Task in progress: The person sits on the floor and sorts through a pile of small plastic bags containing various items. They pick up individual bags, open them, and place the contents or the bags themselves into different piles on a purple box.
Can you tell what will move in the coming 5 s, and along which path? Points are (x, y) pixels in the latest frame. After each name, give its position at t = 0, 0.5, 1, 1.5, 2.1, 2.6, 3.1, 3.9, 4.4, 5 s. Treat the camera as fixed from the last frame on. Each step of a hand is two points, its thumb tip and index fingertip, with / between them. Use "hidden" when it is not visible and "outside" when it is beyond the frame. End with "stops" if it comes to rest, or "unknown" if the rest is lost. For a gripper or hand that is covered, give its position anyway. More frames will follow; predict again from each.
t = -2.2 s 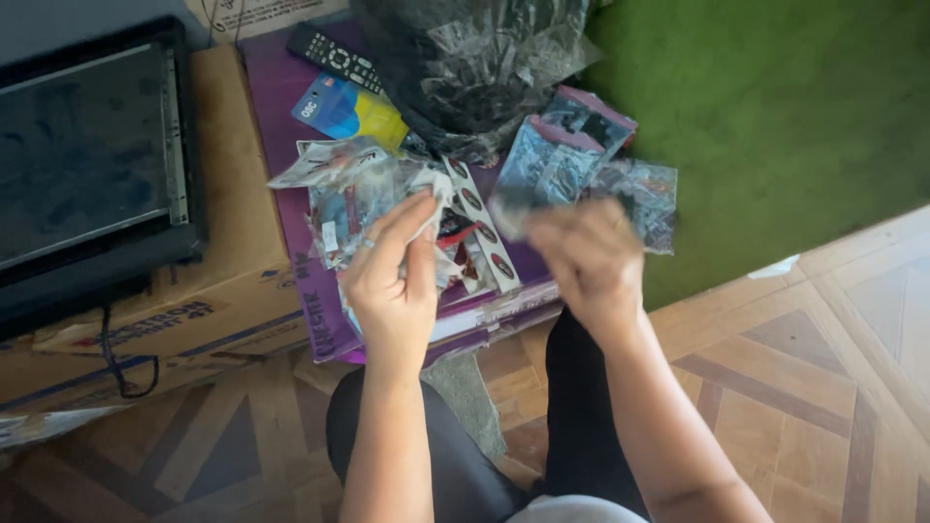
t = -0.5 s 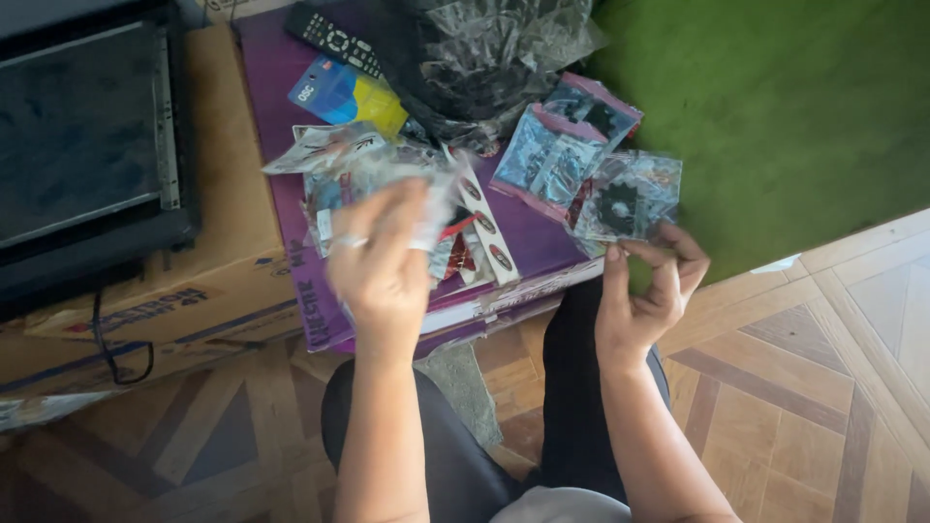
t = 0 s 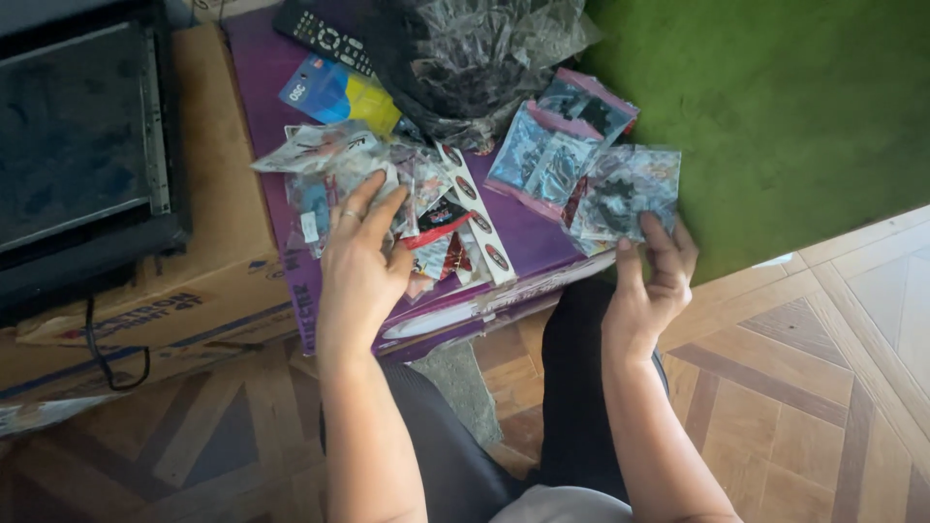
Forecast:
white wiping cloth: (381, 177) (405, 167) (528, 212) (504, 207) (425, 184) (495, 217) (506, 223) (482, 242) (500, 218) (513, 227)
clear printed bag with black sprocket: (628, 196) (619, 198) (533, 223) (530, 232) (519, 229) (500, 248) (490, 242) (488, 232) hidden hidden
clear sprocket bag with red and yellow logo: hidden hidden (606, 205) (606, 205) (606, 205) (606, 205) (606, 205) (555, 278) (496, 231) (477, 233)
left hand: (397, 249)/(403, 188) (393, 213)/(421, 185) (526, 253)/(539, 228) (508, 230)/(523, 218) (422, 223)/(442, 211) (522, 260)/(508, 228) (504, 264)/(514, 233) (470, 256)/(490, 257) (498, 239)/(515, 227) (525, 269)/(530, 233)
right hand: (619, 240)/(643, 217) (611, 244)/(647, 220) (541, 264)/(563, 226) (545, 264)/(562, 228) (552, 266)/(536, 262) (559, 277)/(547, 280) (597, 236)/(661, 205) (583, 279)/(592, 281) (525, 241)/(527, 220) (534, 242)/(547, 194)

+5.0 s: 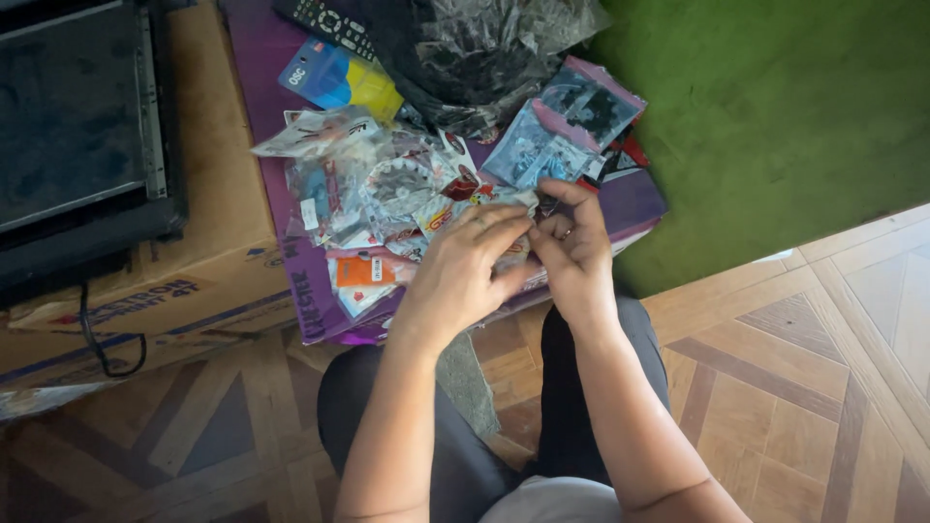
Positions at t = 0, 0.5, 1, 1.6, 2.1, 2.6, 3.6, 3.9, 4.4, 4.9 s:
white wiping cloth: (516, 215) (471, 190) (395, 153) (485, 201) hidden hidden (469, 233) (439, 246) (463, 167) (462, 186)
clear sprocket bag with red and yellow logo: (480, 221) (497, 184) (456, 204) (458, 202) (458, 202) (458, 202) (458, 202) hidden hidden hidden
glossy red-edged black sprocket packet: (538, 153) (538, 153) (538, 153) (534, 153) (529, 145) (527, 139) (583, 144) (489, 193) (488, 198) (491, 200)
left hand: (527, 258)/(533, 221) (478, 203)/(492, 200) (406, 189)/(416, 165) (488, 234)/(499, 208) (473, 236)/(495, 240) (473, 239)/(490, 246) (463, 258)/(490, 244) (441, 249)/(456, 244) (494, 217)/(494, 184) (458, 227)/(473, 188)
right hand: (536, 232)/(549, 183) (533, 233)/(556, 197) (476, 250)/(469, 221) (545, 215)/(537, 180) (524, 216)/(515, 191) (517, 214)/(509, 195) (601, 150)/(621, 153) (515, 202)/(523, 203) (522, 203)/(514, 216) (519, 200)/(510, 208)

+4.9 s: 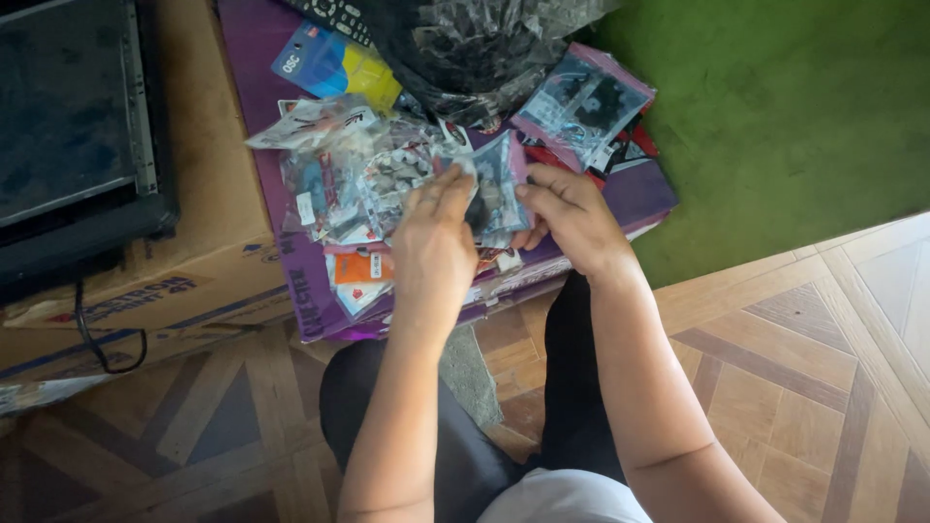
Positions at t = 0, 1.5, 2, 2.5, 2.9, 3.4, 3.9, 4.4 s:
white wiping cloth: (462, 174) (477, 163) (486, 187) (508, 178) (479, 192) (468, 217) (372, 179) (498, 210)
glossy red-edged black sprocket packet: (491, 189) (501, 206) (494, 215) (514, 192) (499, 187) (484, 201) hidden hidden
glossy red-edged black sprocket packet: (584, 105) (584, 105) (584, 105) (584, 105) (594, 117) (551, 139) (470, 209) (457, 209)
left hand: (458, 216)/(473, 176) (481, 198)/(486, 183) (468, 215)/(489, 204) (537, 242)/(520, 194) (488, 224)/(483, 215) (446, 247)/(473, 217) (385, 195)/(374, 170) (463, 226)/(494, 211)
right hand: (520, 188)/(511, 197) (499, 248)/(508, 230) (507, 241)/(514, 234) (578, 178)/(591, 164) (579, 164)/(638, 107) (577, 162)/(597, 144) (502, 246)/(501, 248) (497, 254)/(499, 249)

